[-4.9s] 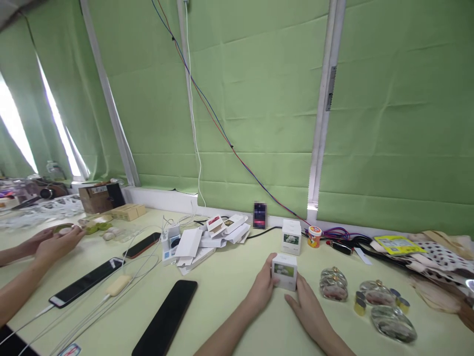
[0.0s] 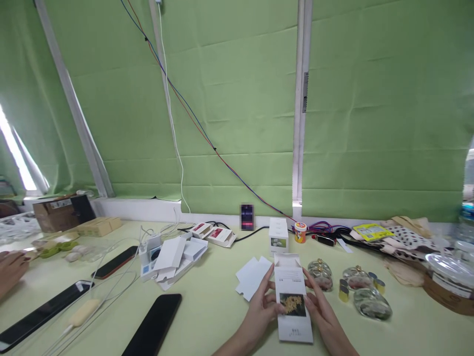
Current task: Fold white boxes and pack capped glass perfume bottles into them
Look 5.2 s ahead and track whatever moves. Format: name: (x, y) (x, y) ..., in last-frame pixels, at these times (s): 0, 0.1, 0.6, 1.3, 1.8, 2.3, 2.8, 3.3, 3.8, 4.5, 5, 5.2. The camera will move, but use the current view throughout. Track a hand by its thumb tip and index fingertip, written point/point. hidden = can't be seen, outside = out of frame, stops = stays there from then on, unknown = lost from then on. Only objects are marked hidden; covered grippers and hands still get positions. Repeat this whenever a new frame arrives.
white folding box with yellow flower picture: (292, 302) (292, 302) (291, 304) (286, 300) (286, 300) (285, 301) (283, 304) (291, 317) (294, 318) (294, 314) (295, 322) (295, 323)
left hand: (284, 304)/(272, 266) (285, 309)/(272, 267) (283, 304)/(272, 268) (275, 287)/(266, 266) (275, 289)/(267, 267) (274, 289)/(267, 267) (272, 292)/(265, 269) (278, 308)/(274, 277) (283, 316)/(275, 283) (280, 320)/(275, 290) (281, 318)/(275, 282) (282, 319)/(276, 284)
right hand: (308, 292)/(304, 269) (309, 293)/(304, 270) (306, 294)/(302, 269) (319, 279)/(322, 267) (321, 279)/(319, 264) (333, 282)/(329, 267) (328, 281)/(328, 265) (306, 304)/(303, 279) (311, 306)/(306, 282) (316, 311)/(309, 293) (312, 306)/(308, 287) (312, 303)/(306, 289)

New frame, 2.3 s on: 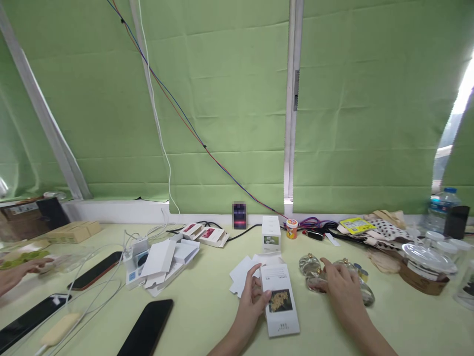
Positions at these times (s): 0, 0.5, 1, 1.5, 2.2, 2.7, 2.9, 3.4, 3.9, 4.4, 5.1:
white folding box with yellow flower picture: (280, 300) (278, 302) (287, 315) (290, 318) (289, 313) (291, 322) (291, 322) (297, 331) (293, 334) (287, 334) (281, 334)
left hand: (269, 289)/(261, 267) (267, 292)/(259, 269) (274, 308)/(268, 277) (278, 315)/(270, 282) (276, 319)/(271, 290) (277, 317)/(270, 282) (278, 319)/(271, 283) (286, 335)/(281, 297) (282, 328)/(281, 294) (277, 314)/(279, 290) (275, 307)/(279, 288)
right hand: (324, 277)/(320, 262) (320, 277)/(320, 261) (300, 301)/(296, 277) (305, 302)/(299, 280) (310, 307)/(303, 290) (306, 302)/(301, 284) (306, 300)/(300, 286) (326, 290)/(305, 280) (306, 296)/(294, 289) (303, 298)/(291, 292) (296, 304)/(283, 291)

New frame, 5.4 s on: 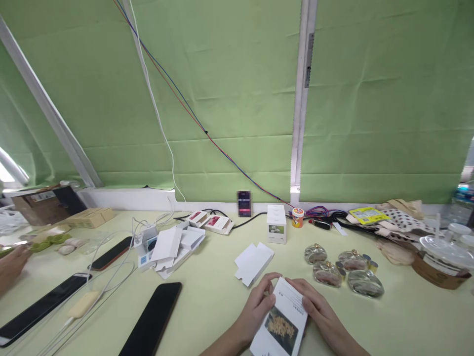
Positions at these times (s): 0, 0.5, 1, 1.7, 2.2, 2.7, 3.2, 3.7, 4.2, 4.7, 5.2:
white folding box with yellow flower picture: (281, 322) (277, 316) (288, 291) (288, 300) (288, 297) (289, 305) (292, 305) (290, 309) stops
left hand: (276, 296)/(281, 279) (270, 287)/(273, 272) (265, 282)/(271, 267) (283, 297)/(284, 276) (285, 308)/(274, 266) (280, 315)/(281, 285) (280, 312)/(275, 302) (271, 297)/(269, 304) (272, 291)/(275, 297) (285, 309)/(276, 297) (284, 307)/(279, 294)
right hand: (301, 296)/(285, 279) (303, 293)/(289, 283) (301, 295)/(291, 272) (299, 301)/(292, 286) (296, 303)/(296, 273) (303, 321)/(295, 300) (316, 289)/(307, 286) (309, 299)/(303, 303) (312, 302)/(303, 307) (305, 311)/(299, 300) (304, 313)/(289, 291)

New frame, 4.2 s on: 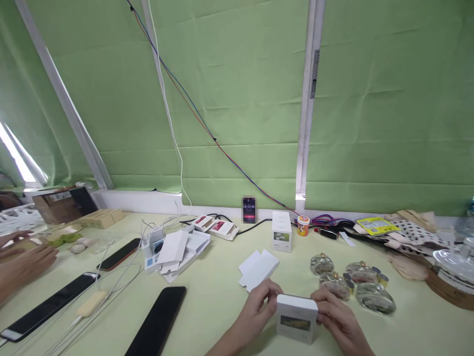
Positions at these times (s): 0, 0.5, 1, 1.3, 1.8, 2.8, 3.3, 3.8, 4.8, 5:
white folding box with yellow flower picture: (296, 318) (295, 319) (293, 317) (293, 315) (293, 312) (294, 311) (291, 305) stops
plain white cardboard insert: (258, 270) (258, 270) (258, 270) (258, 270) (258, 270) (258, 270) (262, 269) (262, 252) (298, 242) (296, 242)
left hand: (279, 299)/(282, 306) (291, 318)/(282, 306) (291, 317)/(285, 303) (284, 311)/(286, 299) (284, 307)/(285, 300) (278, 313)/(281, 292) (253, 288)/(256, 267) (248, 246)/(252, 252) (300, 266)/(286, 214) (306, 257)/(288, 214)
right hand: (320, 313)/(310, 318) (313, 321)/(306, 310) (311, 324)/(296, 300) (307, 328)/(294, 294) (303, 311)/(298, 288) (310, 321)/(303, 284) (334, 288)/(325, 272) unknown

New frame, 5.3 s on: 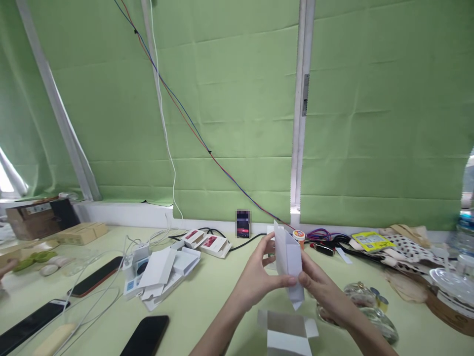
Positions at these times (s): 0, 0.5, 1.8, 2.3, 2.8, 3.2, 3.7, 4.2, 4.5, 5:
white folding box with yellow flower picture: (288, 337) (288, 337) (288, 337) (288, 337) (288, 337) (288, 343) (288, 341) (288, 343) (284, 329) (280, 310)
plain white cardboard insert: (290, 264) (282, 247) (289, 290) (293, 270) (296, 274) (288, 294) (284, 302) (283, 302) (281, 290) (275, 285)
left hand: (298, 280)/(278, 233) (284, 257)/(264, 228) (283, 297)/(299, 272) (299, 300)/(303, 279) (299, 304)/(297, 287) (285, 342)/(288, 311) (261, 339)/(264, 320) (258, 316)/(260, 319) (258, 306)/(269, 310) (257, 298)/(267, 299)
right hand: (300, 268)/(287, 238) (299, 253)/(285, 241) (296, 280)/(293, 265) (297, 270)/(290, 258) (303, 274)/(287, 262) (292, 286)/(289, 293) (285, 288)/(285, 296) (286, 286)/(285, 293) (288, 277)/(286, 283) (284, 277)/(283, 285)

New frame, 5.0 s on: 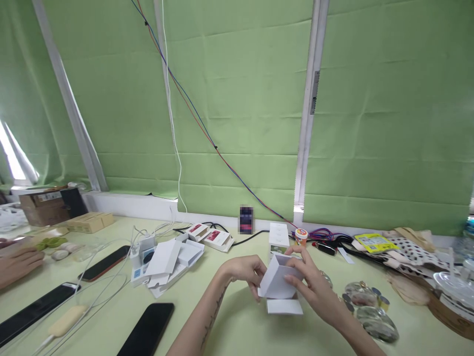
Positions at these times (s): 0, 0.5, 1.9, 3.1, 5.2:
white folding box with yellow flower picture: (282, 303) (278, 295) (281, 291) (277, 287) (277, 287)
left hand: (260, 290)/(270, 292) (267, 288)/(267, 274) (270, 274)/(271, 264) (275, 254)/(275, 241) unknown
right hand: (288, 270)/(287, 278) (288, 279)/(283, 283) (289, 271)/(285, 281) (333, 271)/(322, 260) (357, 300)/(350, 298)

